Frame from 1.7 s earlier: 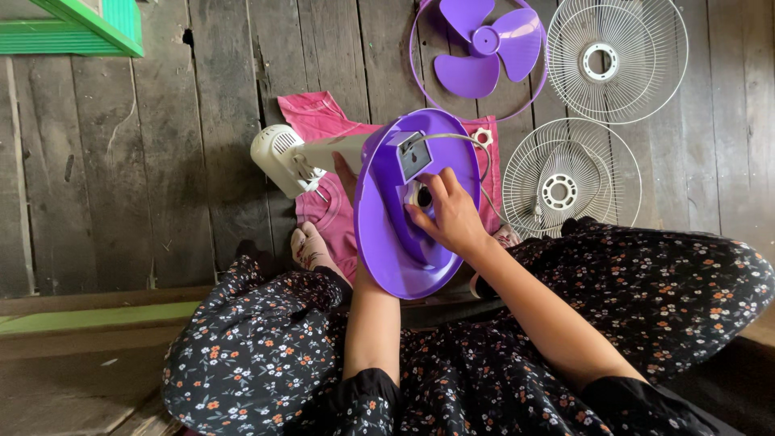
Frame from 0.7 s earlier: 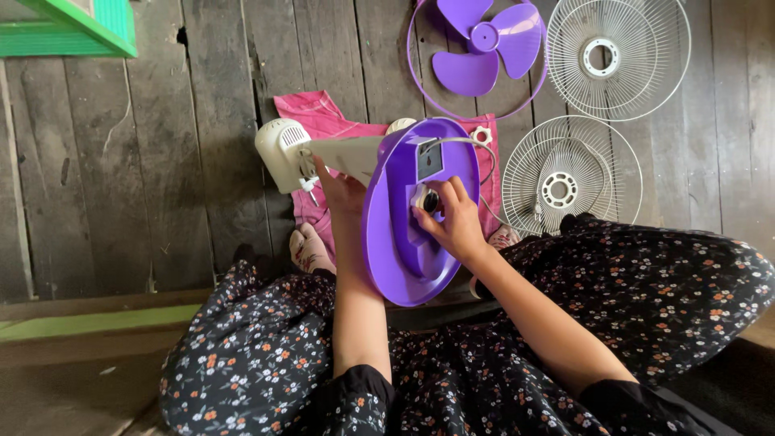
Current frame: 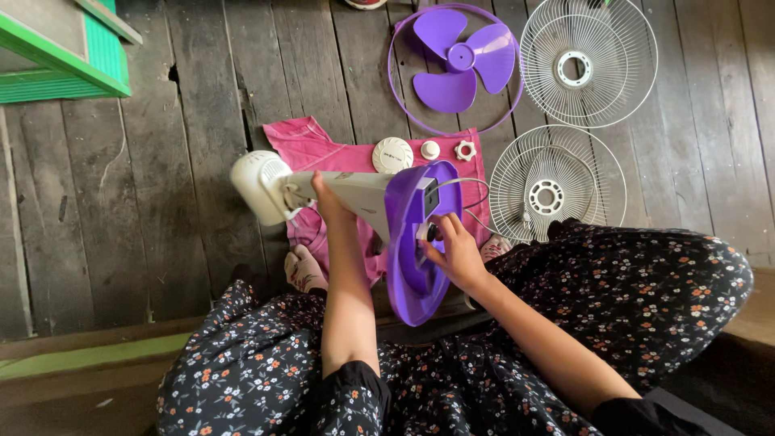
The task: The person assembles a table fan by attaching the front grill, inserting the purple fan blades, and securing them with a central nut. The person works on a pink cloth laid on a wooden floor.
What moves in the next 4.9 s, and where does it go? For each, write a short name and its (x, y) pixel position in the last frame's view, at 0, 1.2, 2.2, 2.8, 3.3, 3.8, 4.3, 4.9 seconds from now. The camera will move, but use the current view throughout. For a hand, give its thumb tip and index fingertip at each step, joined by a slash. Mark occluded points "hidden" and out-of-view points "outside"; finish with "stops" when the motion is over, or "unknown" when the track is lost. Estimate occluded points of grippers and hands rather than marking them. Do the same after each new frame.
white table fan body with purple base: (357, 201) (289, 181) (265, 194) (262, 194) (267, 197) (290, 185) (308, 181) (305, 178)
grey power cord with plug: (475, 212) (475, 212) (428, 204) (383, 158) (365, 147) (349, 133) (359, 155) (383, 158)
left hand: (313, 175)/(331, 171) (295, 162)/(258, 170) (285, 189)/(260, 183) (288, 195)/(258, 186) (298, 199)/(276, 192) (318, 167)/(297, 165) (317, 164)/(298, 159) (323, 169)/(303, 163)
right hand: (421, 242)/(430, 217) (403, 222)/(393, 204) (442, 232)/(449, 217) (394, 199)/(392, 174) (377, 167)/(379, 167) (360, 159)/(354, 147) (358, 183)/(346, 167) (389, 188)/(379, 169)

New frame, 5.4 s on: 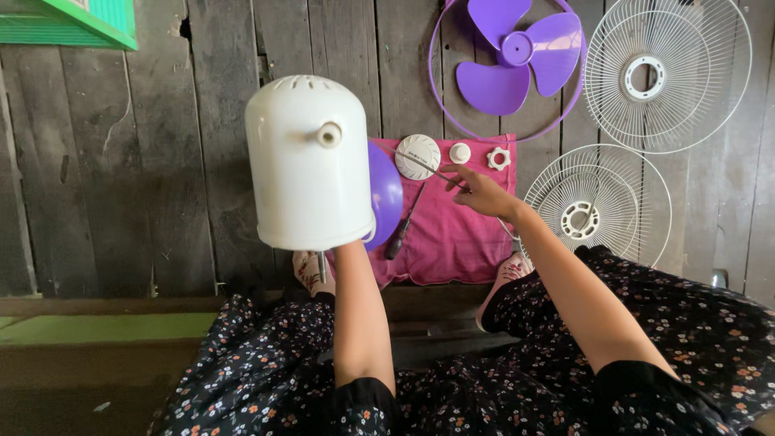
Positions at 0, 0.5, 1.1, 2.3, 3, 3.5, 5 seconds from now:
white table fan body with purple base: (327, 176) (314, 177) (315, 174) (312, 163) stops
white rear wire grill with slotted hub: (591, 217) (591, 217) (591, 217) (591, 217) (573, 219) (571, 221) (767, 37)
grey power cord with plug: (451, 179) (457, 184) (458, 181) (477, 194) (477, 194) (477, 194) (509, 212)
left hand: (352, 167)/(331, 157) (339, 153)/(322, 146) (330, 157)/(316, 152) (469, 218)/(467, 202) (525, 243)/(540, 235) (514, 242)/(513, 241) (519, 224)/(521, 210)
right hand: (455, 200)/(440, 170) (467, 203)/(452, 177) (477, 205)/(467, 183) (574, 202)/(572, 190) (634, 194)/(648, 178) (624, 190)/(624, 179) outside/(771, 45)

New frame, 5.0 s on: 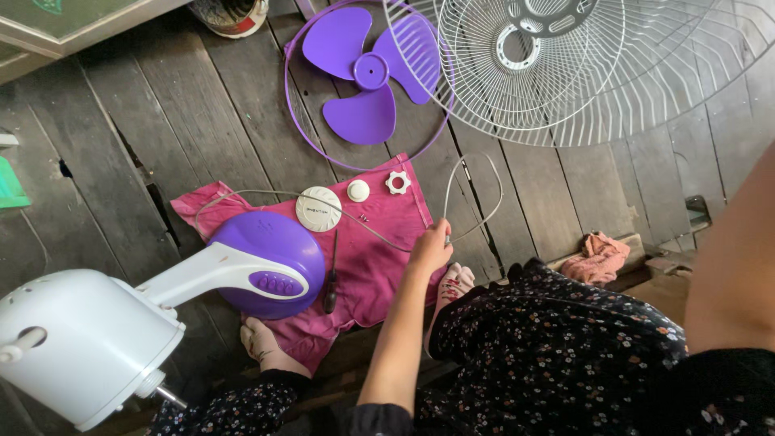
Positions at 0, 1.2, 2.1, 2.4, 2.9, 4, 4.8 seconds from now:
white table fan body with purple base: (182, 281) (182, 281) (182, 281) (182, 281) (182, 281) (191, 220) (156, 256)
white rear wire grill with slotted hub: (563, 24) (386, 293) outside outside outside (372, 286) (261, 372)
grey power cord with plug: (418, 248) (458, 227) stops
left hand: (447, 243)/(444, 229) (261, 328)/(259, 305) outside outside outside (197, 208)/(166, 197) (135, 284)/(100, 267)
right hand: (609, 29)/(585, 18) (538, 145)/(515, 132) (372, 325)/(395, 291) (353, 345)/(403, 374) (443, 307)/(427, 295) (499, 172)/(489, 173) (358, 203)/(345, 202)

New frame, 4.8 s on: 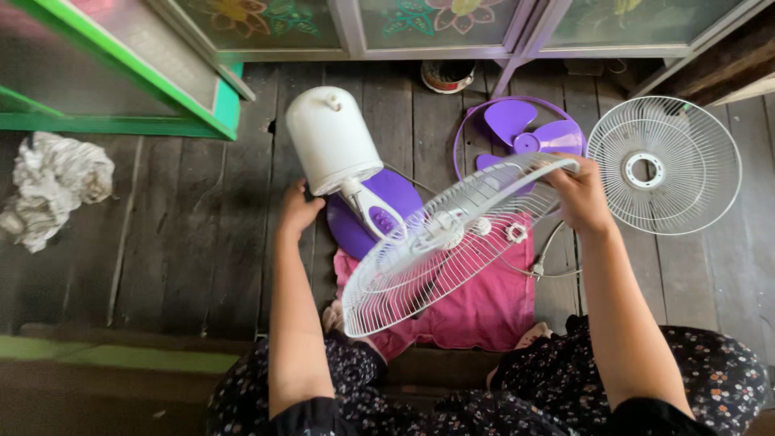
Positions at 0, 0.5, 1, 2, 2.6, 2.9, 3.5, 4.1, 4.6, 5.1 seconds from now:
white rear wire grill with slotted hub: (448, 234) (367, 209) (354, 205) (355, 187) (364, 175) (351, 185) (348, 178) (346, 178) (343, 176) (361, 170)
left hand: (322, 196)/(306, 177) (242, 252)/(260, 207) (246, 219)/(245, 202) (248, 218)/(225, 198) (256, 208)/(260, 197) (259, 211)/(259, 197) (258, 224)/(253, 201) (253, 216)/(251, 203) (253, 214)/(249, 201) (236, 195)/(209, 140)
right hand: (544, 164)/(534, 162) (451, 145)/(444, 146) (455, 142)/(446, 143) (454, 176)/(447, 177) (447, 196)/(458, 193) (375, 205)/(380, 190) (358, 194)/(364, 177) (355, 196)/(363, 173) (348, 165)/(365, 165) (352, 165)/(369, 155)

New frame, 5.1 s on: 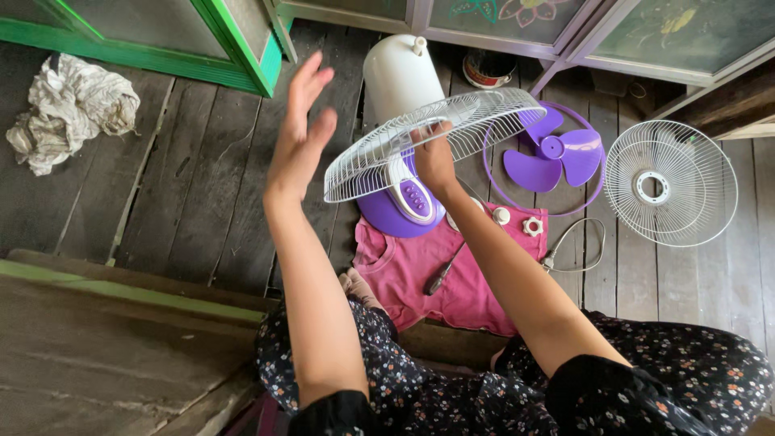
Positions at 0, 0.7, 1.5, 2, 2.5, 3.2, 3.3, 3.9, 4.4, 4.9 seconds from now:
white rear wire grill with slotted hub: (421, 138) (431, 134) (423, 122) (410, 110) (407, 113) (406, 112) (406, 111) (410, 117) stops
left hand: (346, 121)/(324, 66) (412, 72)/(412, 32) (354, 51)/(361, 49) (321, 116)/(316, 102) (317, 113)/(314, 102) (317, 113)/(313, 99) (317, 114)/(313, 98) (320, 117)/(316, 99) (320, 128)/(317, 109) (325, 134)/(321, 120)
right hand: (415, 130)/(431, 125) (419, 127)/(436, 124) (411, 117)/(434, 114) (394, 110)/(415, 106) (401, 122)/(412, 98) (408, 160)/(413, 130) (408, 166)/(413, 133) (413, 137)/(412, 109) (419, 138)/(418, 109) (420, 141)/(417, 105)

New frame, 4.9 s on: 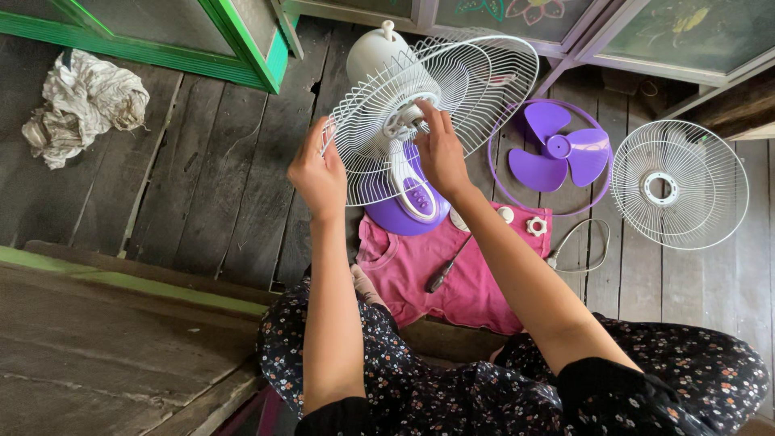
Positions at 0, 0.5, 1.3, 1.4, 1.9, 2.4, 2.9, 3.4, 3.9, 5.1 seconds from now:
left hand: (326, 130)/(323, 117) (327, 131)/(325, 115) (334, 127)/(328, 112) (339, 130)/(329, 114) (344, 168)/(314, 179) (336, 176)/(340, 168) (351, 182)/(349, 194) (368, 187)/(369, 187) (396, 137)/(399, 112) (410, 120)/(422, 97)
right hand: (422, 138)/(419, 103) (420, 138)/(421, 102) (422, 140)/(421, 96) (422, 140)/(420, 95) (422, 137)/(420, 91) (420, 139)/(418, 94) (421, 139)/(420, 94) (419, 139)/(418, 93) (418, 142)/(418, 96) (481, 189)/(494, 165)

